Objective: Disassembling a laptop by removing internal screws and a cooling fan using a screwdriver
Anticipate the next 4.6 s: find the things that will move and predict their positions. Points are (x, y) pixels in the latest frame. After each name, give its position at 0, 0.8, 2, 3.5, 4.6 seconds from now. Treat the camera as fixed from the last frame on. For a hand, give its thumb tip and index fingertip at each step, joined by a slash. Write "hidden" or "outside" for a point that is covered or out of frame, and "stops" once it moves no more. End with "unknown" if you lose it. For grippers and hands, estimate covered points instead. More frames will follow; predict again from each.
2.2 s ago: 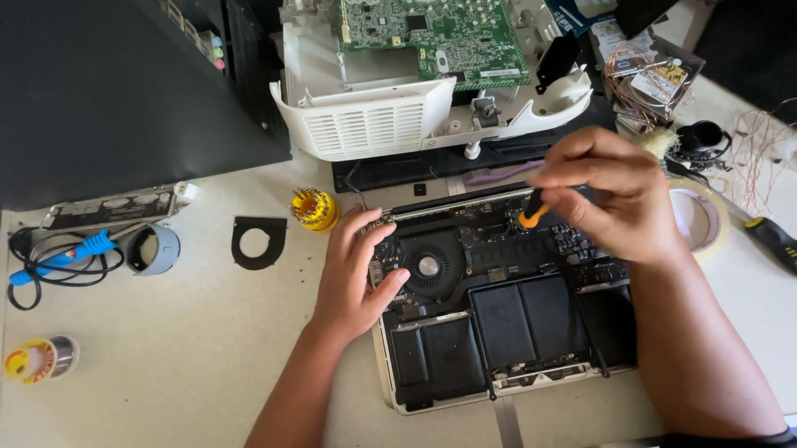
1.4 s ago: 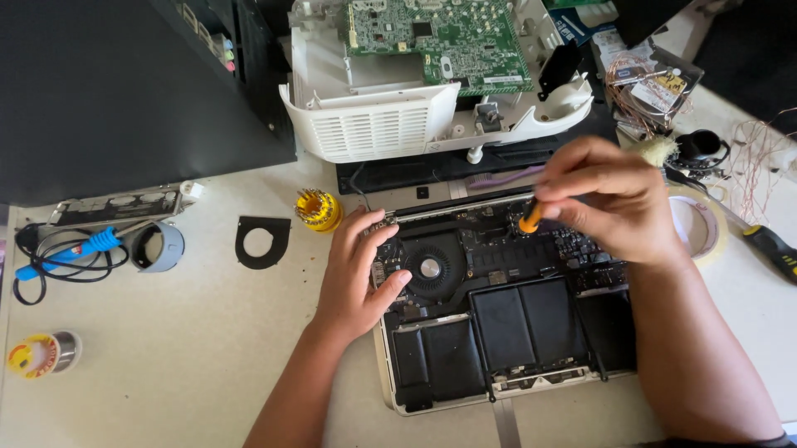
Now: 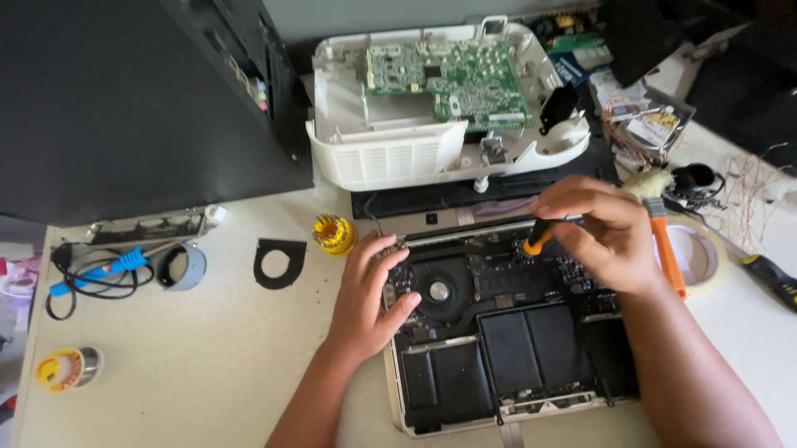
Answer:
small black and orange screwdriver: (539, 235) (537, 234) (538, 236) (541, 197) (543, 196)
right hand: (554, 224)/(542, 216) (543, 235)/(535, 224) (524, 230)/(526, 215) (524, 223)/(547, 171) (522, 218)/(551, 166)

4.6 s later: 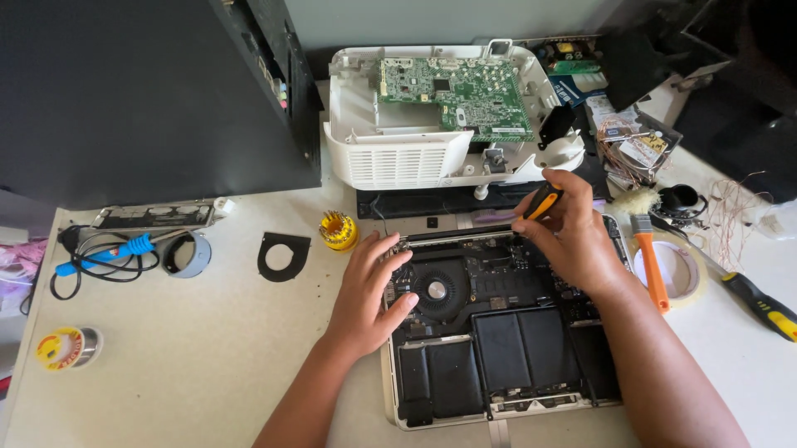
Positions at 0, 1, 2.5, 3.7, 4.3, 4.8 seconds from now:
small black and orange screwdriver: (539, 205) (534, 207) (533, 217) (531, 209) (520, 219) (509, 227)
right hand: (519, 225)/(548, 178) (513, 228)/(539, 178) (552, 210)/(536, 198) (509, 227)/(549, 184) (499, 235)/(535, 200) (507, 239)/(516, 210)

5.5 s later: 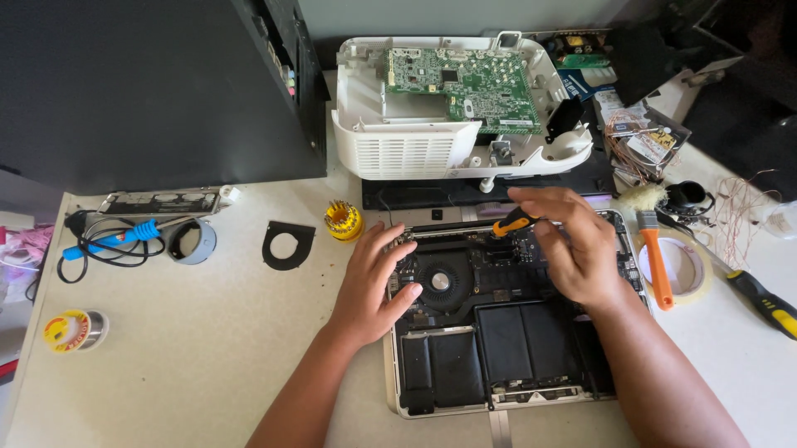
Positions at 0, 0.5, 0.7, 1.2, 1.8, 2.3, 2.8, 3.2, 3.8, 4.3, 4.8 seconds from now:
right hand: (535, 219)/(520, 208) (521, 231)/(520, 211) (528, 221)/(523, 206) (531, 222)/(523, 210) (526, 221)/(532, 199) (521, 224)/(527, 200) (524, 231)/(526, 209) (532, 220)/(526, 196) (524, 227)/(532, 211) (527, 225)/(529, 209) (532, 218)/(521, 209)

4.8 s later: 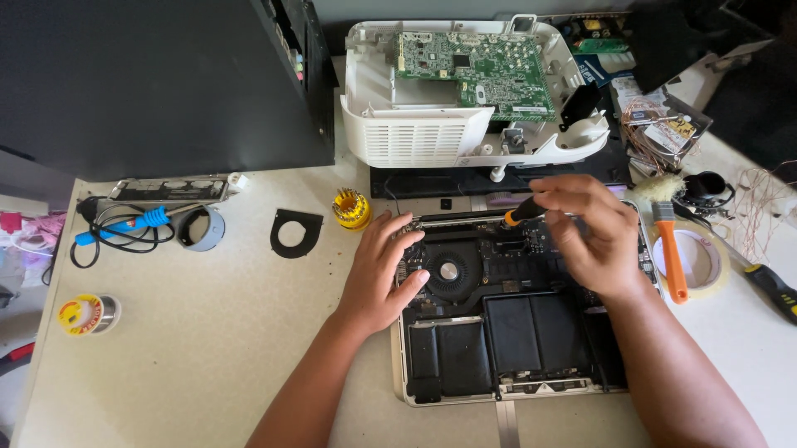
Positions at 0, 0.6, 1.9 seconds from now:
right hand: (545, 208)/(533, 199) (548, 211)/(538, 196) (543, 212)/(549, 201)

